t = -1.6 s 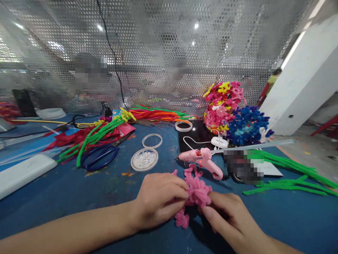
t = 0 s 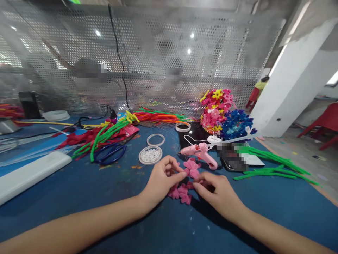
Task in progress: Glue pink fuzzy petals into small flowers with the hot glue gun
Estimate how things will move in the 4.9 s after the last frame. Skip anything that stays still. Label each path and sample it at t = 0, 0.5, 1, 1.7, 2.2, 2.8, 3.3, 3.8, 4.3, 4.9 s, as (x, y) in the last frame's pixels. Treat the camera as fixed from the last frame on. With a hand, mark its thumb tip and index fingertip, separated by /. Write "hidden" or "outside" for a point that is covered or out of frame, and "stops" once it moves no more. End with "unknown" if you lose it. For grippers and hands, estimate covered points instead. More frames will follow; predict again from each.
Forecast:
small pink fuzzy flower: (192, 169) (188, 169) (190, 172) (190, 170) (191, 170) (191, 174) stops
left hand: (188, 174)/(177, 170) (184, 173)/(171, 169) (187, 177)/(175, 173) (185, 174)/(175, 172) (187, 176)/(176, 171) (191, 177)/(192, 170) (192, 181)/(191, 178) (191, 183)/(191, 182) (194, 184)/(196, 181) (192, 180)/(195, 181)
right hand: (194, 184)/(195, 189) (193, 182)/(199, 171) (196, 181)/(195, 177) (198, 182)/(196, 180) (197, 177)/(195, 174) (194, 181)/(193, 186) (194, 183)/(196, 191) (195, 184)/(200, 195) (194, 184)/(196, 191) (194, 183)/(194, 188)

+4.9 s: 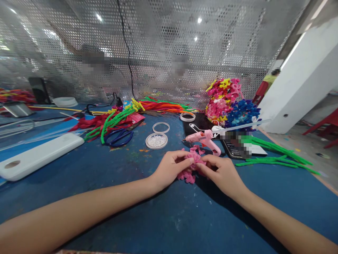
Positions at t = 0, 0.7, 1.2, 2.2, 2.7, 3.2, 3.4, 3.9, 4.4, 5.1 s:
small pink fuzzy flower: (195, 159) (194, 159) (193, 161) (194, 159) (193, 158) (194, 158) (200, 160) stops
left hand: (196, 161)/(199, 162) (201, 166)/(199, 161) (201, 174)/(198, 157) (200, 166)/(197, 165) (199, 165)/(197, 168) (201, 171)/(200, 159) (195, 155)/(200, 154) (198, 164)/(192, 156) (193, 159)/(189, 156) (198, 161)/(194, 164)
right hand: (197, 164)/(197, 169) (197, 166)/(197, 171) (198, 164)/(199, 171) (198, 165)/(200, 174) (196, 165)/(201, 175) (198, 163)/(198, 169) (204, 159)/(199, 157) (202, 157)/(199, 159) (199, 161)/(201, 163) (194, 169)/(196, 169)

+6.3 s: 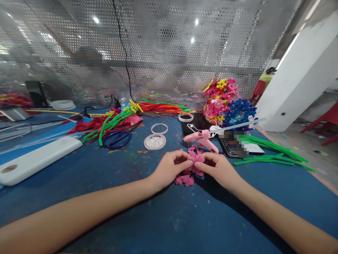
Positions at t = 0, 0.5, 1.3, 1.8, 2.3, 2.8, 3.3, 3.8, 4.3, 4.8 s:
small pink fuzzy flower: (196, 161) (196, 160) (193, 160) (193, 160) (192, 160) (193, 160) (193, 160) (193, 162) (195, 164) (188, 176)
left hand: (196, 164)/(193, 164) (196, 162)/(190, 161) (193, 161)/(186, 159) (196, 165)/(185, 157) (197, 165)/(186, 156) (195, 163)/(185, 158) (195, 167)/(184, 153) (196, 168)/(181, 157) (184, 150)/(203, 156) (180, 144)/(207, 167)
right hand: (194, 164)/(197, 169) (197, 157)/(195, 162) (194, 165)/(198, 170) (195, 167)/(201, 173) (194, 167)/(199, 172) (195, 162)/(199, 170) (197, 159)/(198, 166) (194, 165)/(200, 175) (195, 165)/(195, 173) (212, 147)/(213, 174)

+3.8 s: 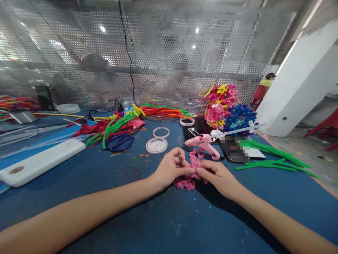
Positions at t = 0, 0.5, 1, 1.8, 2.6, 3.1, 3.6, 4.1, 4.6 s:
small pink fuzzy flower: (195, 166) (196, 168) (190, 180) hidden hidden hidden (139, 138) stops
left hand: (198, 172)/(183, 160) (186, 154)/(204, 160) (182, 148)/(208, 171) (154, 114)/(146, 130) (151, 133)/(152, 130) (147, 129)/(149, 125) (196, 196)/(203, 185) (198, 194)/(201, 175) (201, 202)/(206, 181)
right hand: (195, 169)/(201, 179) (196, 169)/(197, 177) (213, 152)/(214, 179) (211, 149)/(208, 176) (208, 155)/(209, 177) (216, 147)/(218, 166) (204, 153)/(205, 142) (205, 149)/(205, 147) unknown

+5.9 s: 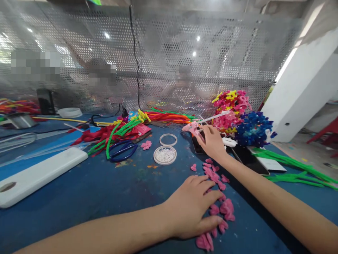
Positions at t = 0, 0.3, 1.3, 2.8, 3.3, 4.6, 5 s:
right hand: (197, 137)/(198, 131) (206, 155)/(199, 154) (203, 154)/(193, 157) (203, 149)/(203, 152) (201, 151)/(198, 154) (201, 156)/(192, 155) (199, 155)/(195, 149)

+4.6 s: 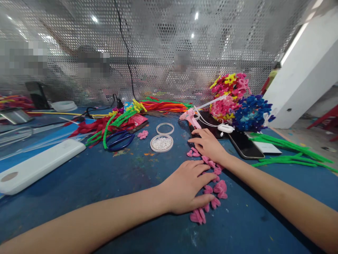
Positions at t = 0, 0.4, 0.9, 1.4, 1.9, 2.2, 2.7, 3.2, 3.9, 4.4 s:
right hand: (196, 142)/(188, 142) (194, 142)/(190, 136) (195, 142)/(189, 140) (192, 144)/(189, 145) (195, 138)/(190, 138) (195, 139)/(191, 139) (198, 135)/(200, 143) (198, 135)/(199, 138) (197, 138)/(197, 141) (198, 134)/(201, 143)

